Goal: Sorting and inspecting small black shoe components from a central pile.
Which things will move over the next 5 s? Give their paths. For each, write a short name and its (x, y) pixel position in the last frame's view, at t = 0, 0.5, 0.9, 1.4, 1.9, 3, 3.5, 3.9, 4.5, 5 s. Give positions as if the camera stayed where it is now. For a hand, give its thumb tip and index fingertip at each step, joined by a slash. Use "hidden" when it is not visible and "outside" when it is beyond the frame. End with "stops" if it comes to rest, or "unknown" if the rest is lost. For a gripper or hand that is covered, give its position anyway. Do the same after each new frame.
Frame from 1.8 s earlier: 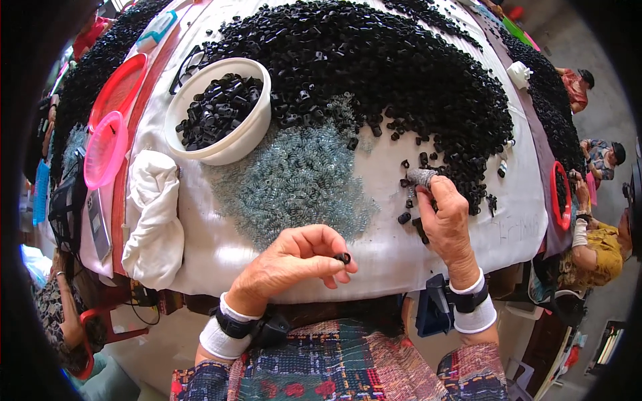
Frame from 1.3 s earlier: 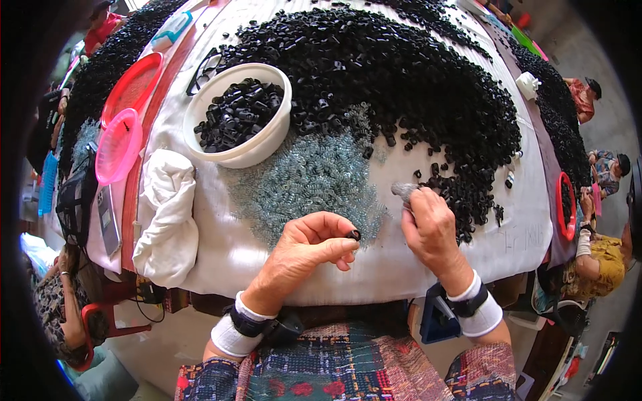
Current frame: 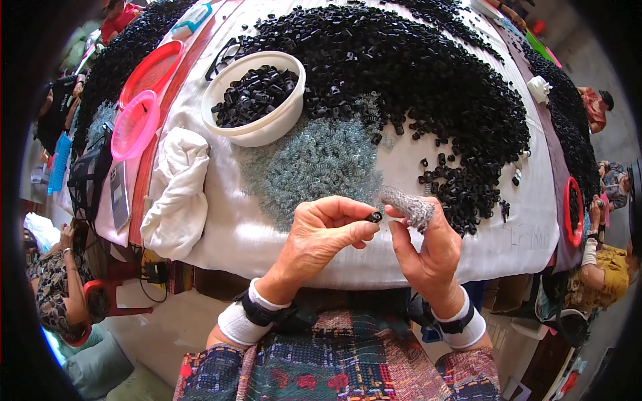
black plastic cord-lock shell: (375, 216) (358, 208) (357, 209) (369, 217) (373, 220) (370, 212) (369, 217) (374, 220) (381, 225) (373, 233)
small black plastic plunger: hidden hidden hidden (403, 208) (380, 214) hidden hidden hidden hidden hidden
left hand: (372, 228)/(372, 215) (352, 213)/(354, 202) (351, 218)/(353, 204) (367, 226)/(368, 214) (374, 230)/(373, 216) (363, 217)/(366, 214) (363, 219)/(367, 219) (373, 222)/(374, 224) (375, 224)/(378, 225) (366, 226)/(370, 232)
right hand: (393, 225)/(396, 202) (440, 210)/(437, 198) (433, 204)/(428, 192) (411, 208)/(409, 191) (390, 216)/(390, 198) (372, 228)/(380, 200) (359, 232)/(376, 211) (367, 231)/(383, 222) (374, 232)/(389, 220) (367, 236)/(378, 220)

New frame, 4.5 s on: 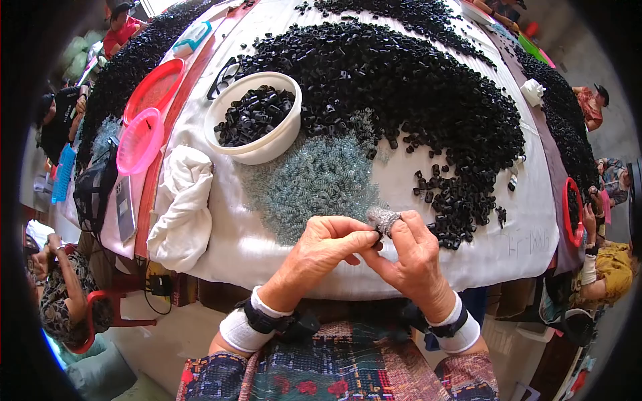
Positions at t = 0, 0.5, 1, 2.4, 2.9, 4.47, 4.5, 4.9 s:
black plastic cord-lock shell: (377, 237) (370, 244) (258, 131) hidden hidden hidden hidden hidden
black plastic cord-lock shell: hidden hidden hidden hidden (417, 192) (354, 221) stops
left hand: (371, 235)/(375, 237) (363, 237)/(367, 244) (244, 132)/(268, 133) (324, 206)/(337, 205) (333, 211)/(345, 209) (349, 223)/(353, 217) stops
right hand: (371, 243)/(385, 232) (365, 247)/(374, 231) (421, 202)/(425, 179) (401, 211)/(394, 197) (419, 200)/(421, 180) (418, 207)/(413, 191) (417, 207)/(413, 190) (430, 196)/(429, 185)

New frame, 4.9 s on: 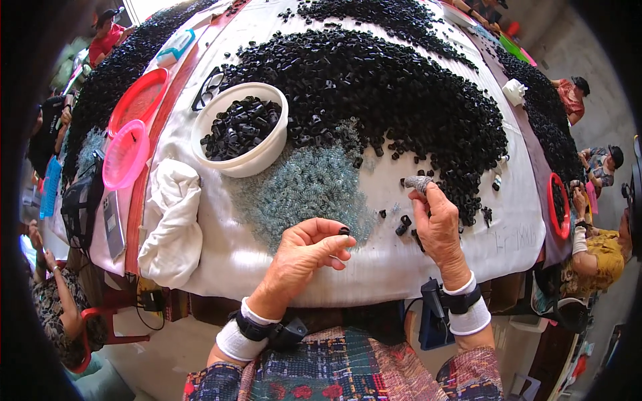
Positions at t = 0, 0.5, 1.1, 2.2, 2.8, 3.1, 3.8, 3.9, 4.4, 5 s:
black plastic cord-lock shell: (344, 232) (355, 243) (354, 239) hidden hidden hidden (384, 214) (382, 214) (382, 213) (384, 232)
small metal spring: hidden hidden hidden (379, 220) (381, 201) (384, 198) (402, 202) (401, 204) (405, 213) hidden
left hand: (340, 237)/(343, 229) (353, 247)/(354, 241) (353, 243)/(355, 239) (372, 220)/(372, 219) (376, 202)/(377, 219) (378, 193)/(380, 219) (377, 204)/(372, 200) (374, 203)/(372, 199) (379, 219)/(380, 206) (384, 241)/(387, 220)
right hand: (417, 201)/(416, 191) (404, 209)/(400, 199) (401, 210)/(395, 192) (383, 222)/(382, 204) (389, 205)/(383, 192) (391, 198)/(386, 185) (407, 199)/(404, 189) (405, 203)/(402, 191) (411, 213)/(414, 199) (399, 233)/(405, 221)

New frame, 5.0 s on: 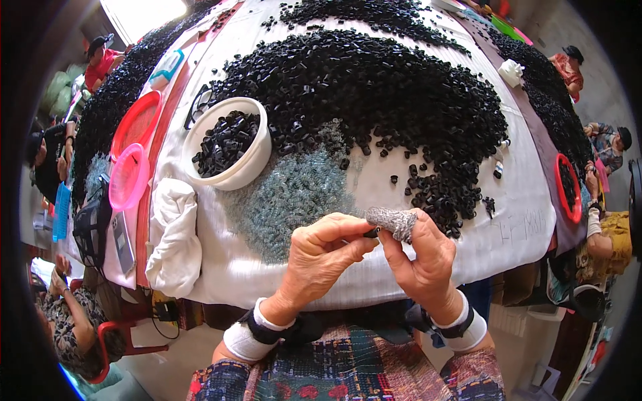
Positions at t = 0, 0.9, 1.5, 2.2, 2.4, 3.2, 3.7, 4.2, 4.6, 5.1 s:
black plastic cord-lock shell: (371, 234) (360, 222) (337, 218) (348, 225) (358, 228) (356, 231) (355, 231) (359, 232) (363, 237) (367, 245)
left hand: (371, 243)/(373, 221) (356, 234)/(360, 216) (334, 225)/(338, 213) (348, 235)/(349, 221) (358, 239)/(359, 222) (358, 241)/(358, 227) (354, 235)/(357, 232) (354, 235)/(358, 233) (357, 239)/(361, 243) (358, 242)/(369, 248)
right hand: (385, 234)/(389, 222) (387, 218)/(385, 202) (385, 213)/(382, 203) (381, 215)/(380, 196) (372, 224)/(374, 201) (368, 228)/(369, 212) (363, 240)/(364, 222) (351, 249)/(360, 225) (355, 252)/(364, 238) (362, 251)/(369, 231)

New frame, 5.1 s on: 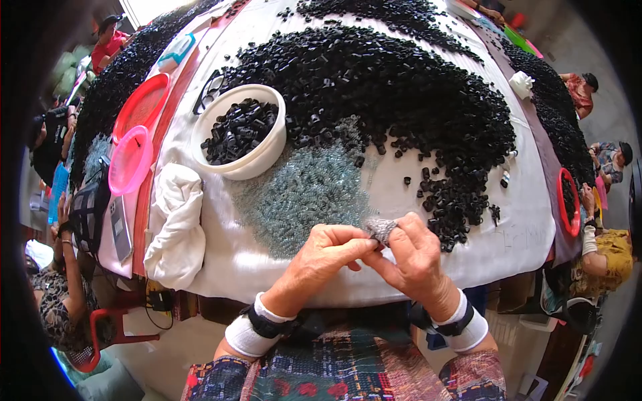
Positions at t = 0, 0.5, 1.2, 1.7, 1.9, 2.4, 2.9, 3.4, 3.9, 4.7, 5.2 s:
black plastic cord-lock shell: (378, 244) (253, 124) hidden hidden hidden hidden hidden hidden hidden hidden hidden
black plastic cord-lock shell: hidden hidden (411, 213) (384, 221) (371, 224) (336, 233) (361, 238) (369, 244) (369, 241) (363, 239) (360, 228)
left hand: (370, 240)/(378, 247) (236, 128)/(262, 134) (294, 188)/(311, 187) (352, 238)/(356, 235) (342, 235)/(346, 231) (331, 237)/(335, 229) (358, 244)/(359, 234) (366, 252)/(366, 239) (366, 249)/(370, 236) (363, 246)/(364, 233) (353, 235)/(359, 224)
right hand: (372, 250)/(382, 230) (421, 186)/(420, 168) (419, 220)/(410, 201) (359, 257)/(356, 235) (358, 251)/(355, 230) (391, 226)/(389, 209) (395, 231)/(394, 212) (383, 249)/(379, 233) (381, 245)/(382, 225) (380, 244)/(373, 227) (422, 185)/(419, 174)

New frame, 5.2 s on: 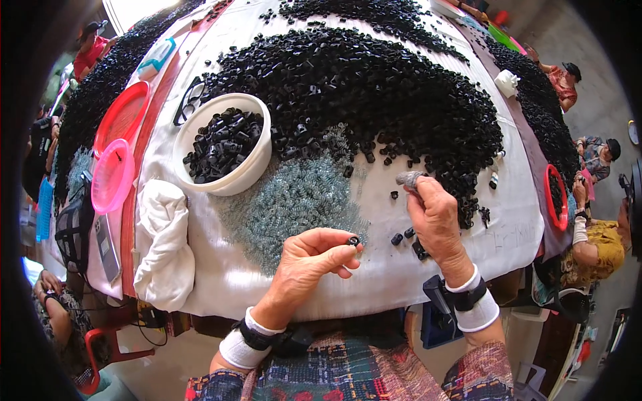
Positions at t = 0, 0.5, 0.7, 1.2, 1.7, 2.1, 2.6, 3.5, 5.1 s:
black plastic cord-lock shell: (353, 241) (350, 242) (349, 240) (359, 244) (359, 251) (360, 246) (358, 247) hidden (222, 139)
left hand: (347, 249)/(351, 237) (345, 250)/(349, 238) (344, 248)/(347, 237) (357, 254)/(357, 241) (358, 259)/(356, 247) (355, 256)/(354, 248) (350, 247)/(357, 246) (362, 257)/(363, 259) (210, 151)/(230, 143)
right hand: (413, 192)/(410, 181) (397, 195)/(395, 185) (398, 197)/(395, 186) (373, 240)/(374, 220) (372, 255)/(374, 243) (369, 258)/(372, 248) (349, 267)/(362, 240) (358, 264)/(374, 251) (416, 233)/(416, 222)

